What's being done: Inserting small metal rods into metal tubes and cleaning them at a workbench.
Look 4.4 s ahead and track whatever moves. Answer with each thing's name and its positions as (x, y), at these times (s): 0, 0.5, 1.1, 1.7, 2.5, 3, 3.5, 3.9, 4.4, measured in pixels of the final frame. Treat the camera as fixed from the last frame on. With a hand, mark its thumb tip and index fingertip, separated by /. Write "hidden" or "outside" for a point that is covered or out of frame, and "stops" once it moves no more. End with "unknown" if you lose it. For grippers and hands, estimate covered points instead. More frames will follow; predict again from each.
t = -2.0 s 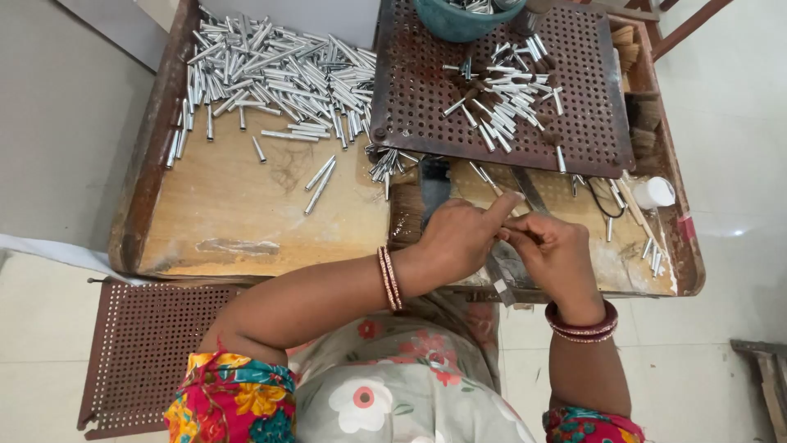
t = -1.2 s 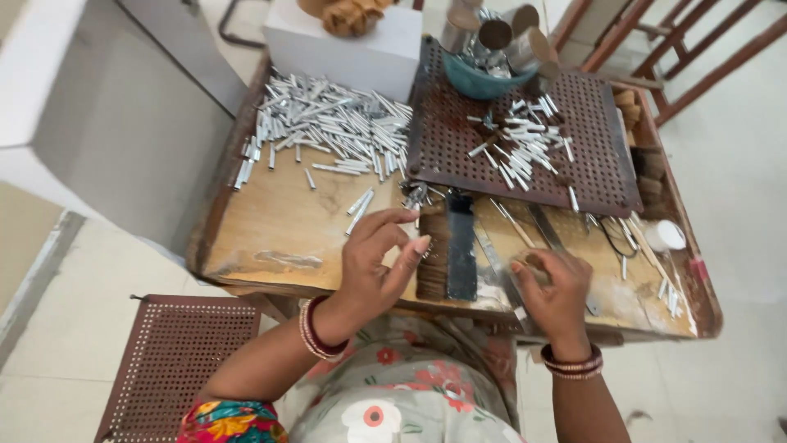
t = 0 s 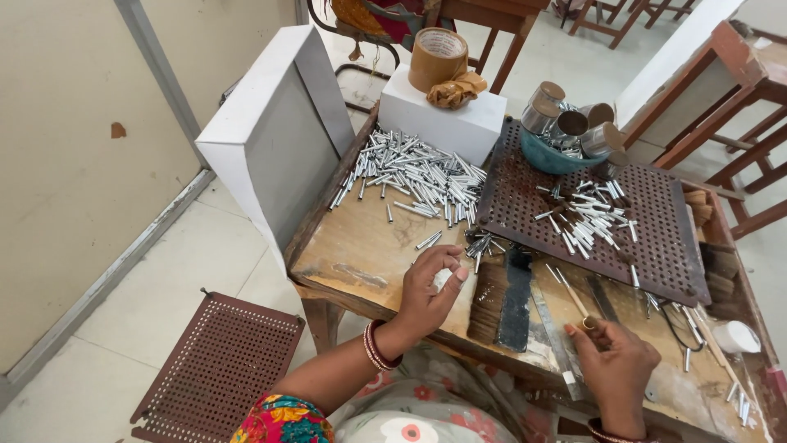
small brass tube: (590, 324) (590, 326) (584, 331) (571, 331) (578, 329) stops
tuft of brown bristles: (593, 321) (593, 324) (590, 326) (583, 324) (563, 345) hidden hidden hidden (541, 356)
left hand: (465, 271)/(456, 271) (466, 275)/(455, 267) (459, 290)/(450, 283) (477, 295)/(467, 286) (557, 350)/(547, 356) (554, 354)/(543, 353) (385, 221)/(385, 206) (522, 347)/(522, 349) (511, 352)/(510, 342)
right hand: (572, 329)/(589, 327) (577, 331)/(589, 328) (565, 333)/(582, 334) (580, 319)/(582, 322) (579, 374)/(573, 359) (570, 360)/(570, 364) (620, 364)/(613, 372) (561, 351)/(560, 353) (558, 363)/(552, 358)

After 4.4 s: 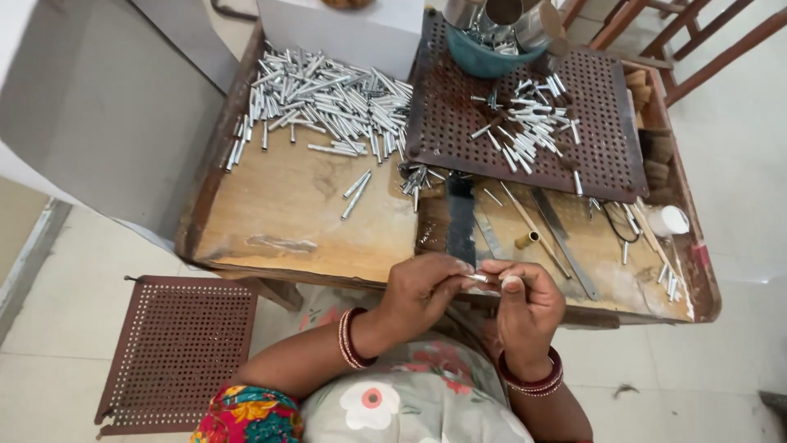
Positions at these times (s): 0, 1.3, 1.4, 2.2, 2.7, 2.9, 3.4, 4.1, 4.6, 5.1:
wooden stick with metal tip: (535, 231) (535, 231) (535, 231) (535, 231) (535, 231) (551, 235) (492, 298) (562, 253) (567, 241) (567, 241)
silver metal tube: (476, 278) (473, 291) (469, 290) (473, 289) (431, 224) (424, 221) (420, 225) (434, 244) (471, 284) (472, 299)
left hand: (463, 278)/(461, 269) (460, 291)/(464, 280) (457, 288)/(461, 277) (469, 294)/(468, 285) (435, 231)/(431, 226) (424, 226)/(424, 223) (417, 228)/(419, 227) (436, 251)/(433, 248) (472, 289)/(468, 275) (456, 271)/(457, 280)
right hand: (511, 279)/(506, 275) (491, 290)/(493, 284) (482, 303)/(487, 285) (489, 324)/(507, 264) (546, 238)/(557, 232) (551, 242)/(560, 241) (508, 302)/(517, 295) (563, 279)/(568, 270) (475, 296)/(481, 281) (474, 308)/(477, 297)

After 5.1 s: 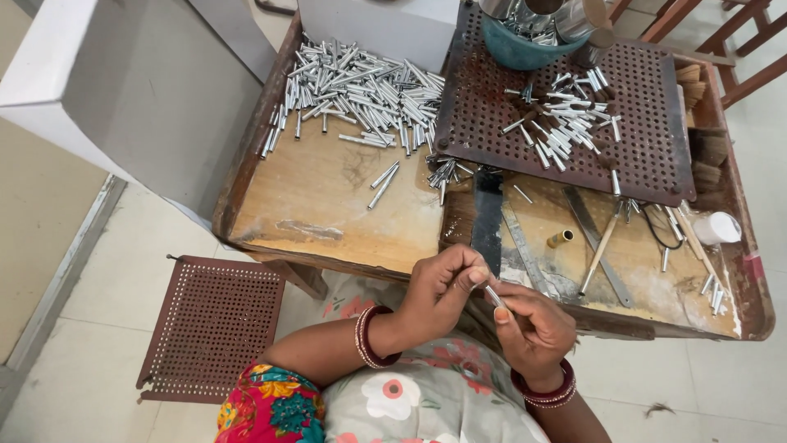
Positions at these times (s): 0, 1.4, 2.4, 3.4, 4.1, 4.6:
silver metal tube: (494, 298) (559, 330) (509, 270) hidden hidden hidden
left hand: (479, 269)/(480, 277) (497, 352)/(484, 333) (506, 276)/(490, 279) (468, 291)/(451, 215) (426, 270)/(427, 240) (444, 284)/(446, 262)
right hand: (497, 307)/(500, 296) (563, 333)/(565, 328) (506, 288)/(510, 264) (472, 290)/(480, 268) (455, 279)/(458, 277) (459, 270)/(469, 271)

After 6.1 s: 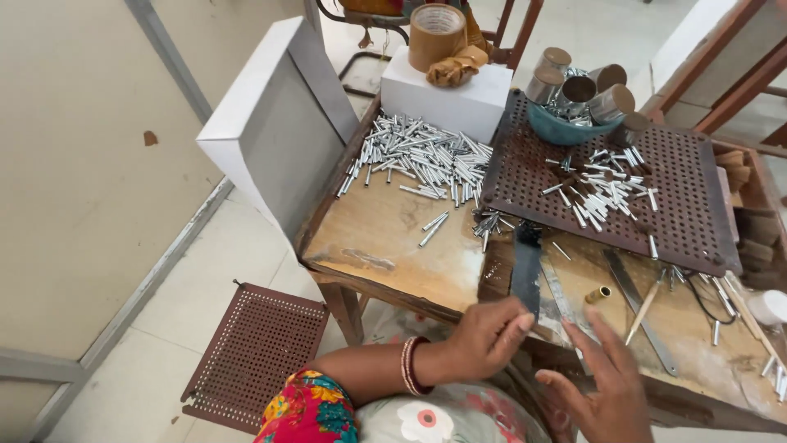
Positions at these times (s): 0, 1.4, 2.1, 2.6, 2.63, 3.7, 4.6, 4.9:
tuft of brown bristles: hidden (595, 305) (599, 300) (613, 293) (614, 293) (609, 295) (596, 298) (595, 294)
left hand: (525, 315)/(517, 322) (584, 308)/(609, 261) (572, 302)/(596, 235) (482, 254)/(471, 257) (480, 254)/(471, 258) (473, 269)/(468, 263) (469, 281)/(464, 274) (474, 284)/(470, 277)
right hand: (546, 364)/(569, 330) (603, 303)/(601, 303) (581, 332)/(626, 288) (591, 294)/(602, 286) (590, 295)/(600, 286) (585, 299)/(604, 300) (592, 293)/(597, 290) (604, 284)/(607, 286)

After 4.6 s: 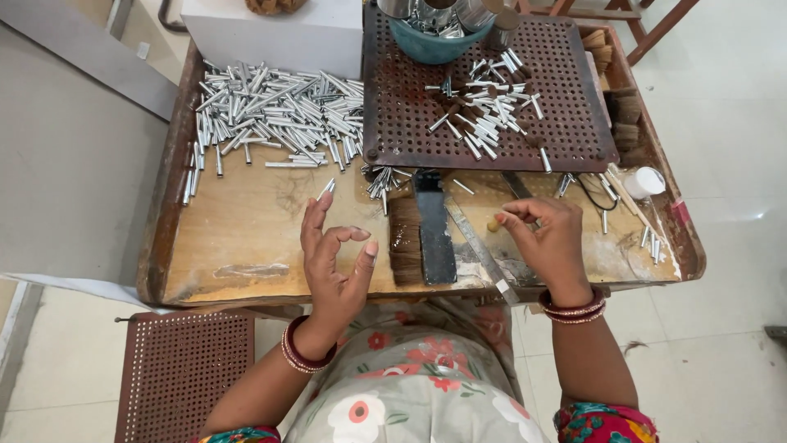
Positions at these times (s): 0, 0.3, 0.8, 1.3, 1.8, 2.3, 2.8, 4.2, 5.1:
silver metal tube: hidden hidden hidden hidden hidden hidden (470, 295) (446, 278) (434, 274)
tuft of brown bristles: (503, 217) (502, 214) (488, 255) hidden hidden hidden hidden (468, 278) hidden
left hand: (372, 242)/(364, 236) (377, 246)/(370, 239) (473, 257)/(470, 254) (468, 262)/(467, 266) (264, 146)/(260, 136) (258, 129)/(254, 121) (467, 310)/(468, 301) (438, 281)/(433, 273) (434, 283)/(431, 267)
right hand: (498, 213)/(503, 208) (508, 201)/(511, 202) (512, 253)/(504, 251) (475, 271)/(482, 257) (524, 253)/(526, 255) (523, 250)/(525, 248) (490, 265)/(491, 262) (483, 305)/(486, 258) (456, 287)/(452, 271)

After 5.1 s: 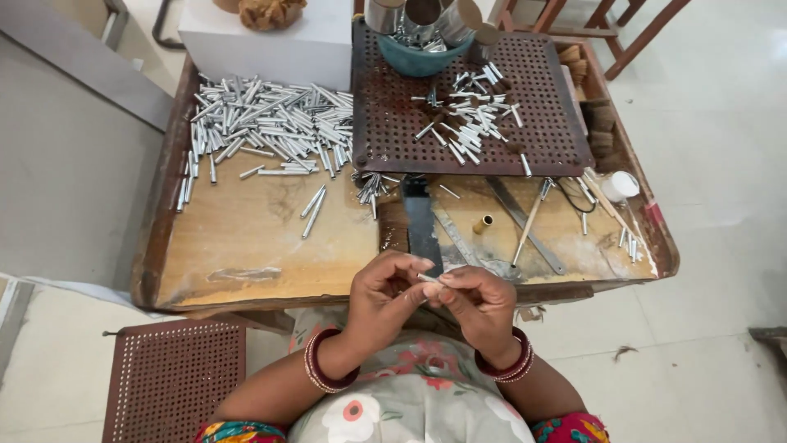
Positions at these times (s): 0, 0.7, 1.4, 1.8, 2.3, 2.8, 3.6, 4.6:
wooden stick with metal tip: (528, 226) (562, 234) (447, 275) (460, 279) (506, 228) stops
silver metal tube: (429, 279) (395, 236) (404, 242) (414, 252) (441, 280) (446, 292) (448, 286) (508, 314)
tuft of brown bristles: hidden hidden hidden hidden hidden hidden (444, 267) (498, 300)
left hand: (429, 288)/(426, 272) (397, 240)/(399, 241) (400, 246)/(406, 240) (411, 253)/(410, 258) (442, 287)/(442, 278) (428, 280)/(433, 277) (444, 294)/(439, 292) (464, 346)/(465, 320)
right hand: (451, 291)/(447, 276) (557, 219)/(569, 227) (460, 282)/(470, 276) (461, 279)/(471, 269) (444, 300)/(452, 276) (449, 300)/(455, 287) (449, 304)/(456, 294) (514, 320)/(509, 309)

